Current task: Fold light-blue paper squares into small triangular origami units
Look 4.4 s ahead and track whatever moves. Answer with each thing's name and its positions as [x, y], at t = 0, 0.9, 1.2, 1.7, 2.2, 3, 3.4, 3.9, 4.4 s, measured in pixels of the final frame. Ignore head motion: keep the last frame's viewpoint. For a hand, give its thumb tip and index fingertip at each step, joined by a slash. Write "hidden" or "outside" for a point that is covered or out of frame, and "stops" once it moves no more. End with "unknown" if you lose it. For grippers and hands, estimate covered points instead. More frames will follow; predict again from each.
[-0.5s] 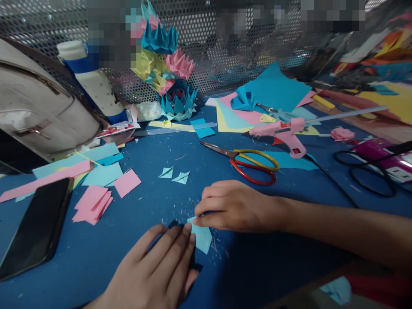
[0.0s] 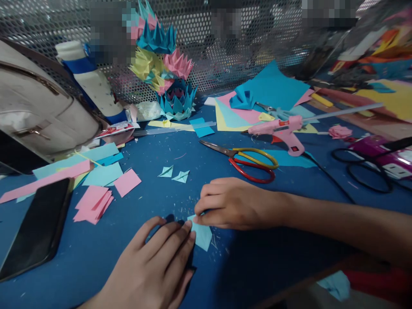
light-blue folded origami paper: [201, 233] [199, 232] [198, 229] [197, 226] [198, 226] [198, 228] [197, 226] [199, 223] [200, 227]
left hand: [195, 259]/[198, 238] [182, 269]/[200, 233] [183, 270]/[199, 234] [186, 277]/[201, 238] [184, 277]/[200, 239] [173, 258]/[196, 237] [181, 266]/[201, 239] [183, 263]/[202, 235] [187, 273]/[197, 246]
right hand: [208, 227]/[197, 224] [212, 251]/[206, 229] [205, 239]/[208, 233] [210, 228]/[211, 231] [208, 229]/[209, 229] [201, 230]/[206, 227] [203, 227]/[204, 227] [213, 244]/[209, 240] [216, 245]/[215, 239]

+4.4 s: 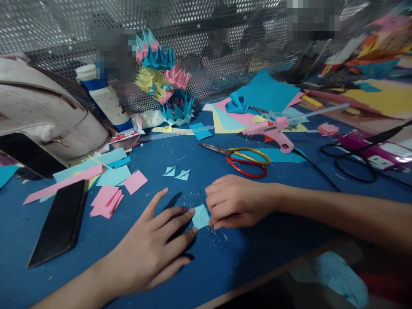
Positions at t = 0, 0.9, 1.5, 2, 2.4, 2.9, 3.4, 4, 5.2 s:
light-blue folded origami paper: [201, 216] [203, 218] [202, 216] [203, 220] [207, 224] [204, 221] [207, 222] [209, 227] [211, 232]
left hand: [190, 253]/[199, 233] [191, 248]/[201, 231] [184, 238]/[201, 220] [186, 215]/[198, 215] [186, 226]/[201, 232] [191, 245]/[209, 230] [195, 258]/[213, 241] [190, 266]/[203, 247] [203, 261]/[206, 236]
right hand: [215, 229]/[215, 227] [204, 207]/[201, 212] [204, 210]/[199, 211] [200, 208]/[203, 212] [209, 217]/[207, 215] [213, 218]/[212, 226] [203, 214]/[200, 204] [206, 218]/[201, 208] [206, 215]/[207, 215]

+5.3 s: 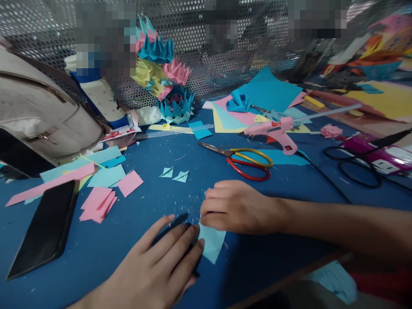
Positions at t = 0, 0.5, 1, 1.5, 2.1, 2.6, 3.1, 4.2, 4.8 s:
light-blue folded origami paper: [210, 240] [210, 241] [210, 240] [210, 240] [211, 241] [210, 240] [210, 240] [206, 250] [207, 251]
left hand: [200, 272]/[204, 244] [200, 274]/[204, 244] [198, 277]/[206, 245] [195, 274]/[204, 245] [196, 273]/[204, 244] [189, 273]/[206, 245] [186, 270]/[204, 245] [210, 299]/[205, 254] [204, 299]/[206, 253]
right hand: [206, 217]/[207, 221] [206, 221]/[211, 223] [204, 216]/[210, 219] [205, 222]/[212, 218] [209, 220]/[216, 221] [211, 223]/[217, 221] [212, 231]/[221, 224] [206, 234]/[214, 235] [208, 239]/[215, 231]

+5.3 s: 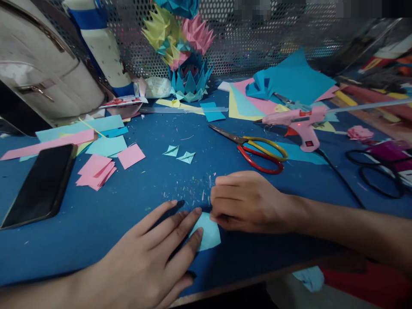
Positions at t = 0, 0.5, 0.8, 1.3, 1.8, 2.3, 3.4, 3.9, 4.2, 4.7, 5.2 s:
light-blue folded origami paper: [207, 231] [207, 231] [207, 231] [207, 231] [207, 230] [207, 231] [209, 226] [207, 227] [209, 225] [206, 223] [206, 222]
left hand: [198, 275]/[203, 235] [198, 273]/[205, 235] [198, 272]/[204, 234] [199, 272]/[204, 235] [197, 277]/[203, 239] [193, 264]/[203, 237] [198, 272]/[205, 231] [199, 273]/[204, 223] [197, 279]/[206, 221] [197, 282]/[215, 230] [200, 285]/[219, 234]
right hand: [212, 214]/[217, 214] [213, 218]/[219, 215] [214, 215]/[217, 215] [211, 213]/[216, 214] [223, 219]/[221, 220] [223, 224]/[234, 223] [206, 207]/[212, 211] [210, 221]/[216, 216] [218, 222]/[221, 215] [221, 223]/[220, 223] [217, 224]/[220, 224]

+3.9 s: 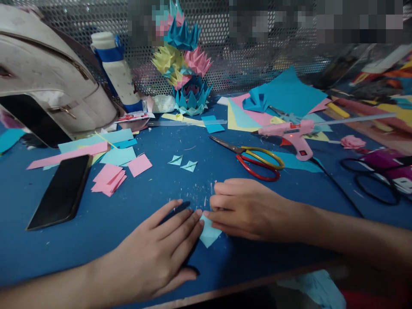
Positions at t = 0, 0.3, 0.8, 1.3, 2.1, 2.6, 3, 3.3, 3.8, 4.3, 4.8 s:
left hand: [201, 273]/[206, 226] [200, 278]/[207, 225] [200, 282]/[216, 233] [202, 285]/[220, 237] [202, 279]/[221, 235] [203, 277]/[221, 238] [196, 277]/[220, 242] [197, 283]/[217, 239] [202, 286]/[221, 235] [202, 286]/[221, 235] [202, 287]/[218, 235]
right hand: [211, 224]/[217, 220] [218, 225]/[221, 219] [221, 226]/[220, 226] [218, 227]/[220, 228] [217, 222]/[219, 223] [218, 221]/[216, 223] [224, 230]/[225, 228] [221, 222]/[223, 224] [215, 228]/[213, 222] [223, 234]/[219, 231] [226, 225]/[221, 223]

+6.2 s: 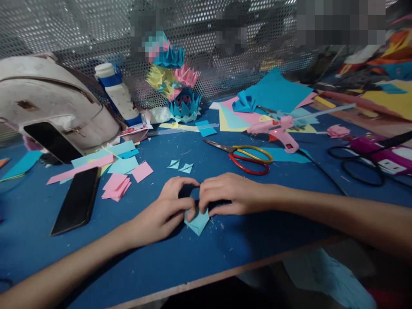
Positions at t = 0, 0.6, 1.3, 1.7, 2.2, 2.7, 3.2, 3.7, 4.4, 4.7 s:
light-blue folded origami paper: [197, 220] [198, 209] [196, 209] [196, 208] stops
left hand: [185, 206]/[190, 221] [202, 265]/[205, 233] [206, 270]/[212, 227] [205, 270]/[211, 227] [204, 272]/[213, 227] [199, 256]/[213, 225] stops
right hand: [209, 215]/[202, 215] [209, 212]/[210, 214] [204, 208]/[205, 207] [202, 207]/[205, 207] [198, 207]/[202, 203] [200, 199]/[202, 201] [201, 202]/[205, 202] [198, 202]/[204, 204] [200, 198]/[204, 200] [212, 212]/[208, 211]

